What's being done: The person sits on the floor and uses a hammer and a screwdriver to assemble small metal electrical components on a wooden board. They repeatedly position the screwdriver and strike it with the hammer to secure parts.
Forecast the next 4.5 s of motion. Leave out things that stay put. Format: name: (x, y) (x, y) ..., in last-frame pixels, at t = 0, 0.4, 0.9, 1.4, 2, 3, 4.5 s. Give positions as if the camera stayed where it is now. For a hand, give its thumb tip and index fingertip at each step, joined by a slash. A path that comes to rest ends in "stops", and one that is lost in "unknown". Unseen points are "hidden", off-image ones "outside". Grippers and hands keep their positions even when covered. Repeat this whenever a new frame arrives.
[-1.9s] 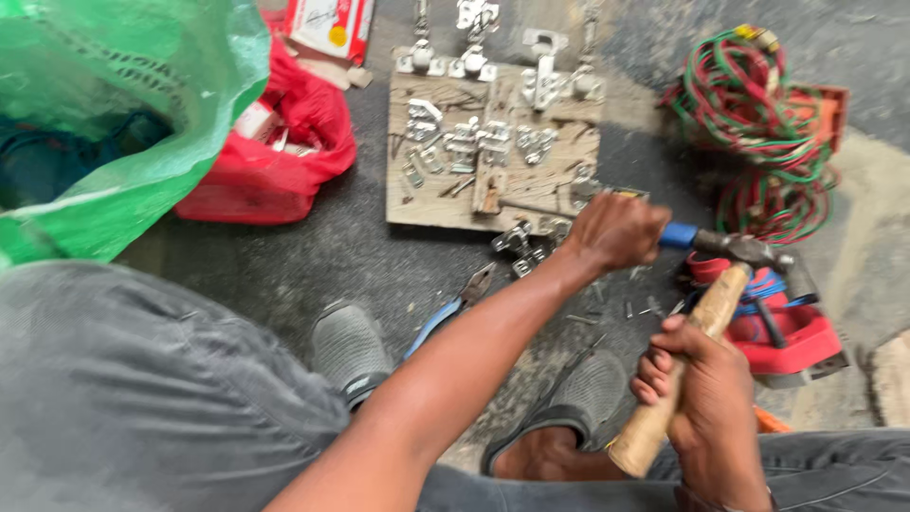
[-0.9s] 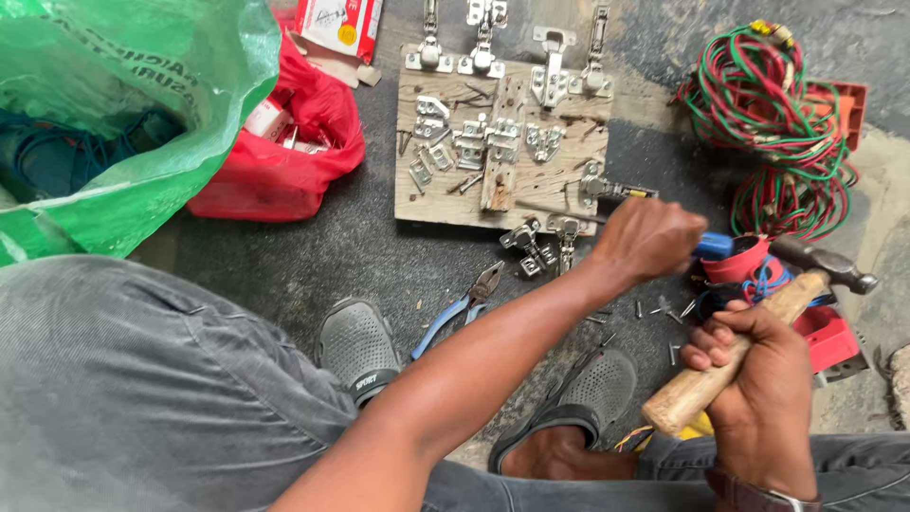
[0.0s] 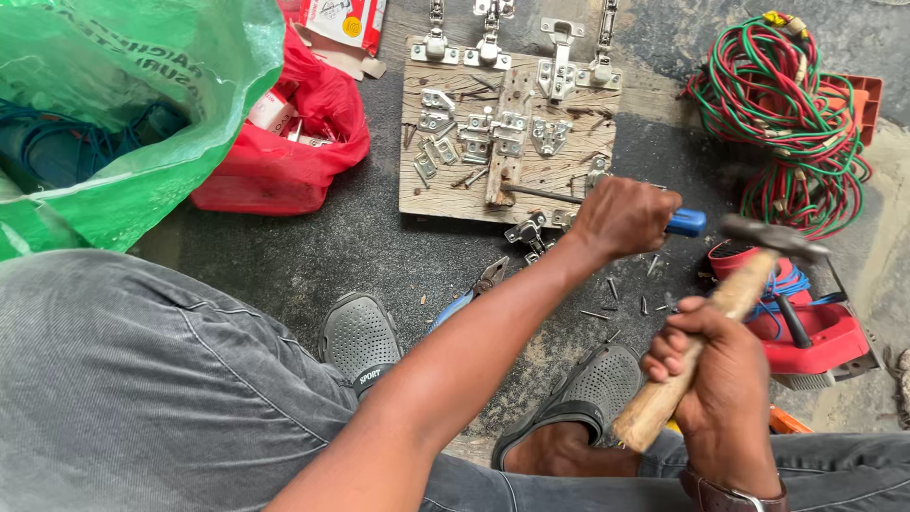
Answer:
wooden-handled hammer: (718, 320) (769, 323) (722, 312) (753, 323) (720, 320) (767, 318) (743, 318)
blue-handled screwdriver: (614, 208) (624, 213) (630, 197) (633, 200) (616, 197) (616, 205) (629, 217)
left hand: (662, 212)/(655, 218) (673, 219)/(667, 226) (681, 206)/(679, 205) (676, 212)/(671, 208) (669, 204)/(665, 205) (659, 206)/(654, 211) (675, 219)/(670, 219)
right hand: (682, 315)/(687, 302) (733, 312)/(737, 300) (682, 315)/(686, 300) (714, 313)/(721, 306) (687, 321)/(689, 309) (735, 309)/(740, 299) (715, 310)/(718, 299)

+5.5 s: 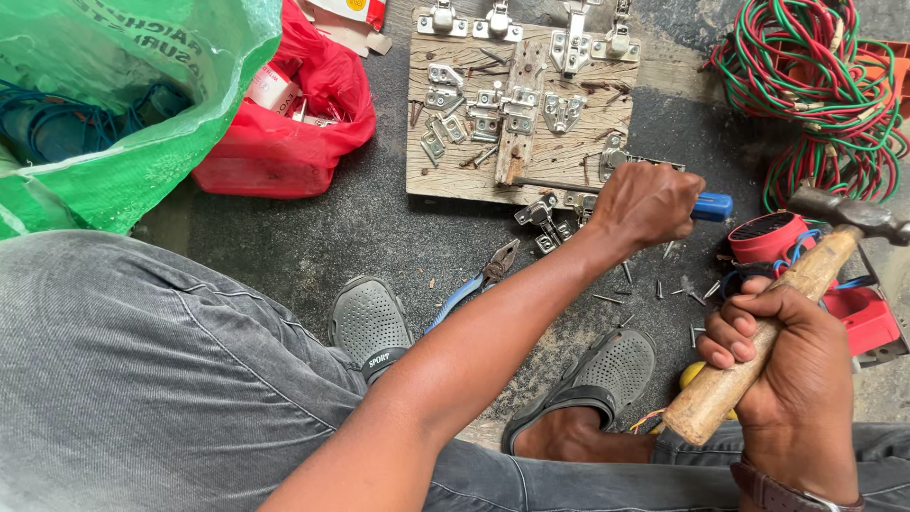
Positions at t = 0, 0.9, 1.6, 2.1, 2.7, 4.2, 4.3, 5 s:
wooden-handled hammer: (782, 306) (719, 309) outside outside outside outside outside outside
blue-handled screwdriver: (633, 196) (608, 201) (623, 187) (628, 200) (616, 199) (609, 204) (611, 205) (613, 267)
left hand: (682, 205)/(675, 201) (665, 205)/(660, 204) (663, 206)/(665, 185) (665, 209)/(661, 197) (648, 218)/(634, 201) (649, 215)/(638, 202) (650, 212)/(641, 200) (642, 278)/(651, 267)
right hand: (750, 303)/(752, 290) (688, 284)/(693, 273) outside outside outside outside outside outside

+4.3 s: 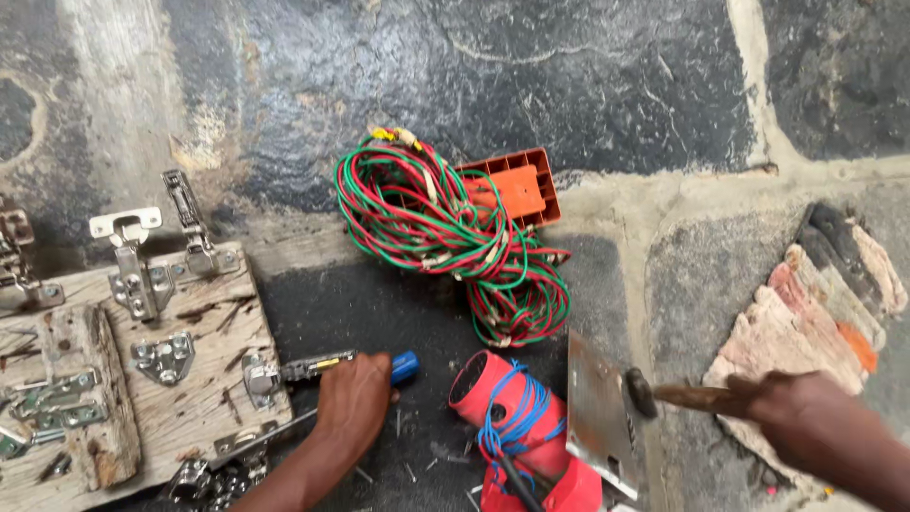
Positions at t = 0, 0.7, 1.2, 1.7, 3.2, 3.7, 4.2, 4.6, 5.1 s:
wooden-handled hammer: (707, 400) (719, 440) (683, 427) (778, 508) outside outside outside outside outside
blue-handled screwdriver: (338, 405) (338, 508) outside outside outside outside outside outside outside
left hand: (393, 389)/(376, 379) (378, 505)/(387, 484) outside outside outside outside outside outside outside
right hand: (761, 419)/(721, 398) (737, 460)/(745, 438) (637, 435)/(692, 396) outside/(780, 471) outside outside outside outside outside/(165, 501)

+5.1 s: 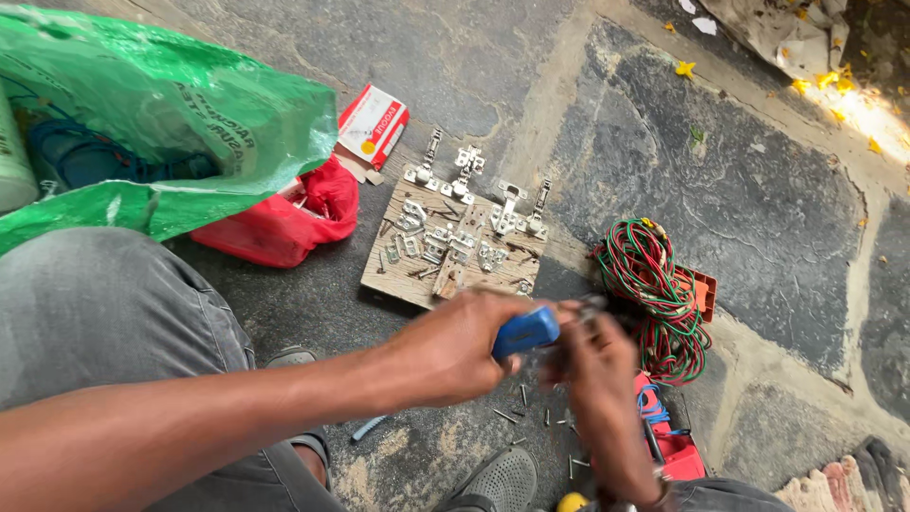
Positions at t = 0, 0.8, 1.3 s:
wooden-handled hammer: (580, 330) (653, 294) (610, 298)
blue-handled screwdriver: (491, 341) (457, 326) (484, 415)
left hand: (526, 367)/(554, 327) (481, 354)/(504, 338) (495, 447)/(489, 452)
right hand: (571, 315)/(560, 310) (645, 273)/(665, 280) (657, 284)/(666, 290)

